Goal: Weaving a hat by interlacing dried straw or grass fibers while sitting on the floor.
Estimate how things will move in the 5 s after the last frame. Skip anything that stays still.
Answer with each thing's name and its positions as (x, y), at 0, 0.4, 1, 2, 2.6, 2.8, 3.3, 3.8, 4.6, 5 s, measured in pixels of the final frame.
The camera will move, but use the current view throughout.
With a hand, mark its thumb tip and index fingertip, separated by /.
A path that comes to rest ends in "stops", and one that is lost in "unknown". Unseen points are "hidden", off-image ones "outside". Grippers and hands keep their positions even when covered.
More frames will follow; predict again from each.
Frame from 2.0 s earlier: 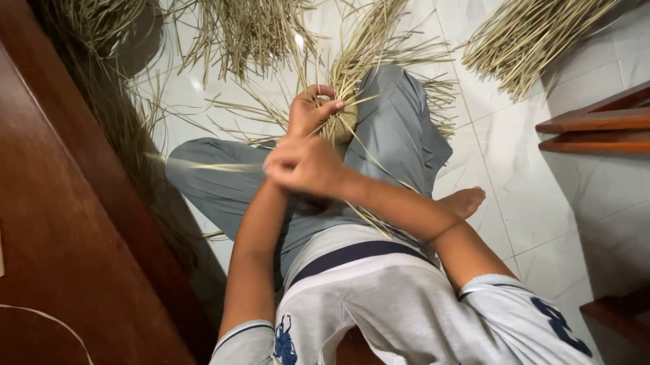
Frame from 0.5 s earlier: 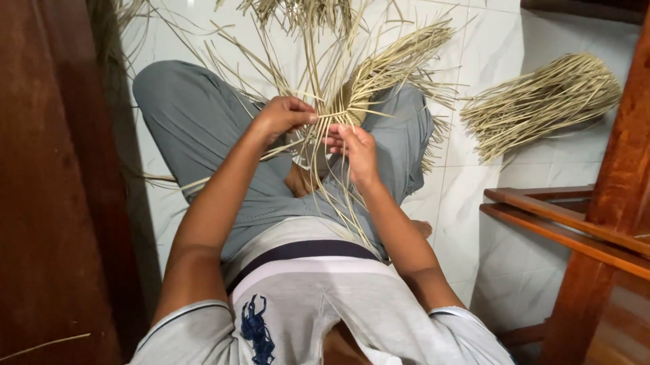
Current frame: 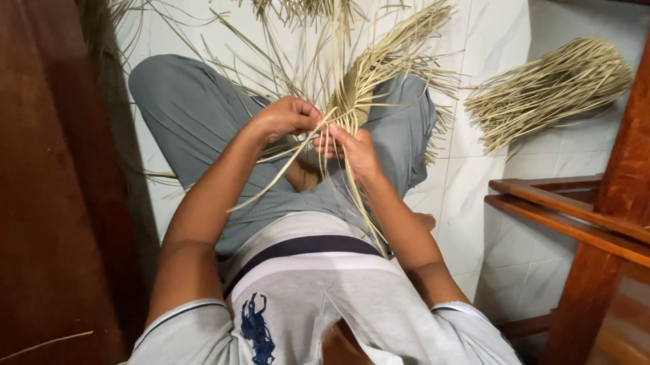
partly woven straw hat: (342, 112) (343, 108) (341, 99) (341, 98) (338, 97) (339, 95) (332, 99) (329, 100) (330, 102) (327, 105)
left hand: (321, 125)/(319, 124) (322, 122)/(321, 118) (317, 108)/(320, 107) (318, 106)/(322, 104) (317, 105)/(319, 102) (316, 102)/(318, 99) (314, 103)/(318, 99) (300, 94)/(302, 91) (303, 105)/(304, 98) (302, 102)/(304, 101)
right hand: (332, 124)/(327, 133) (332, 123)/(327, 128) (365, 104)/(375, 106) (343, 108)/(346, 121) (324, 131)/(328, 133) (367, 119)/(362, 120) (323, 96)/(326, 92) (314, 114)/(312, 79) (307, 84)/(318, 82) (311, 104)/(327, 101)

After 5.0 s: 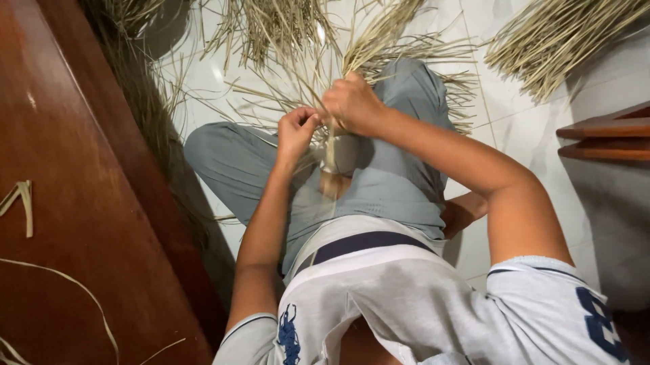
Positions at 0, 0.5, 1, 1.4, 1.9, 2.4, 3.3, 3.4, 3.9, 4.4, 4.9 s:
left hand: (316, 119)/(318, 117) (321, 120)/(323, 117) (320, 118)/(319, 117) (322, 126)/(323, 113) (326, 121)/(324, 123) (331, 123)/(327, 118) (326, 119)/(324, 113) (326, 117)/(326, 116) (326, 124)/(328, 119) (336, 120)/(336, 120) (338, 118)/(334, 116)
right hand: (321, 118)/(333, 110) (308, 89)/(313, 85) (331, 115)/(331, 117) (325, 113)/(331, 106) (314, 104)/(324, 100) (319, 105)/(321, 100) (333, 110)/(333, 109) (329, 116)/(335, 118) (333, 100)/(331, 96) (336, 111)/(339, 111) (336, 120)/(343, 115)

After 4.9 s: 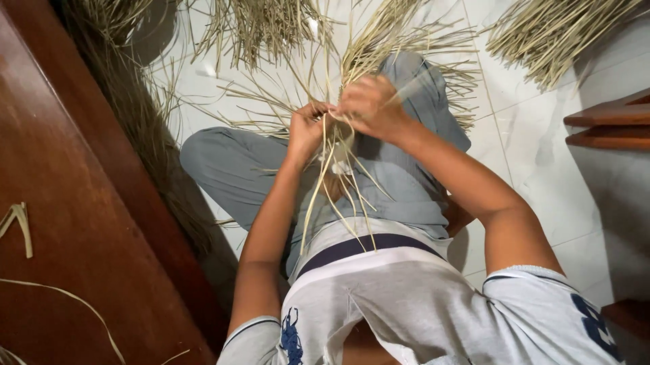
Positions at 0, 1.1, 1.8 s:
right hand: (336, 116)/(344, 110) (341, 101)/(347, 103) (347, 105)/(349, 107)

